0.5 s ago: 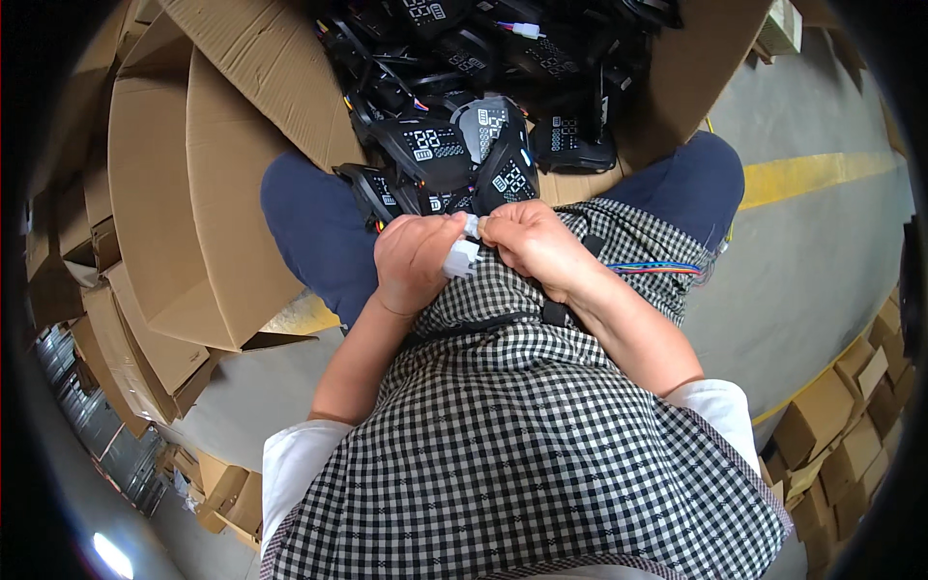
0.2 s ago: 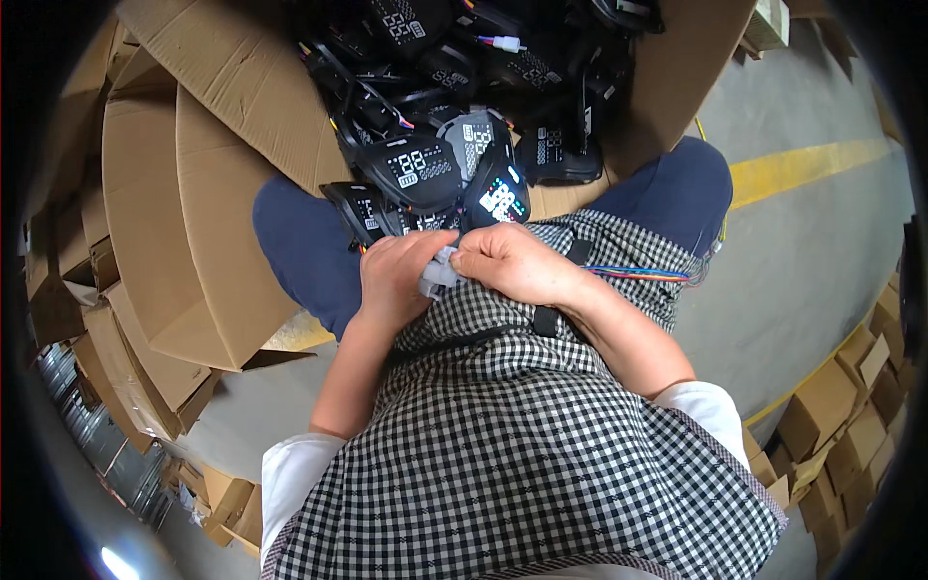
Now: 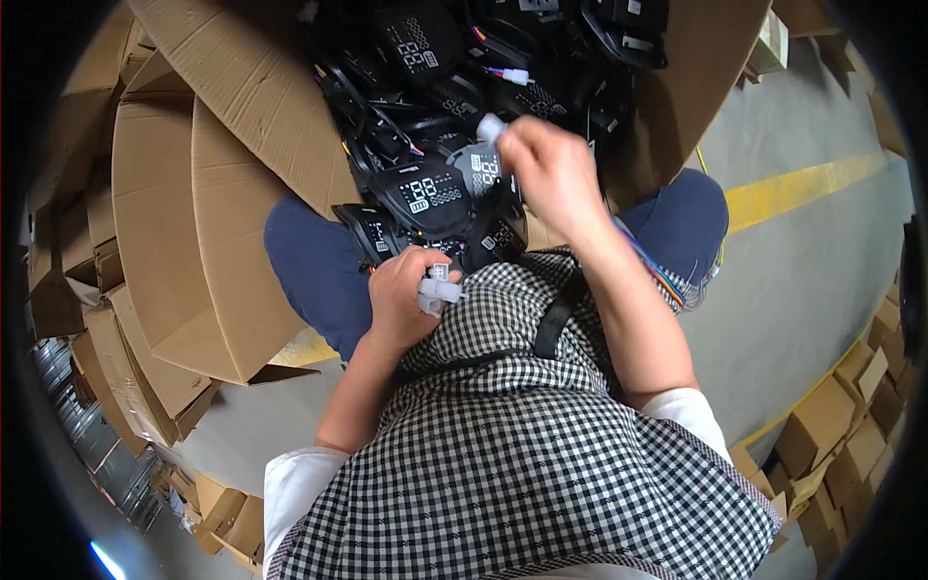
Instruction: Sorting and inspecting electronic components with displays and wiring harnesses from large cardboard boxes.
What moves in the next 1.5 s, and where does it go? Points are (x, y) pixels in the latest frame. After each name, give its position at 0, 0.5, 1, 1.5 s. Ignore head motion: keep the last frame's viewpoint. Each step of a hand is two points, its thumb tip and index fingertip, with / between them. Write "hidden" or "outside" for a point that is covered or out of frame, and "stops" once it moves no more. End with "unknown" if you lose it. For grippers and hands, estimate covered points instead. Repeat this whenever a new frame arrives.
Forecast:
bunch of white connectors wired to black displays: (436, 290) (440, 280) (446, 271) (434, 253)
multicolored test cable with plug: (645, 261) (661, 229) (632, 283) (634, 265)
black display unit with wiring harness: (419, 43) (431, 70) (476, 191) (470, 191)
left hand: (455, 272)/(441, 263) (455, 259)/(442, 250) (470, 264)/(461, 246) (461, 245)/(457, 230)
right hand: (502, 142)/(510, 153) (505, 131)/(504, 130) (496, 265)/(486, 272) (504, 245)/(512, 240)

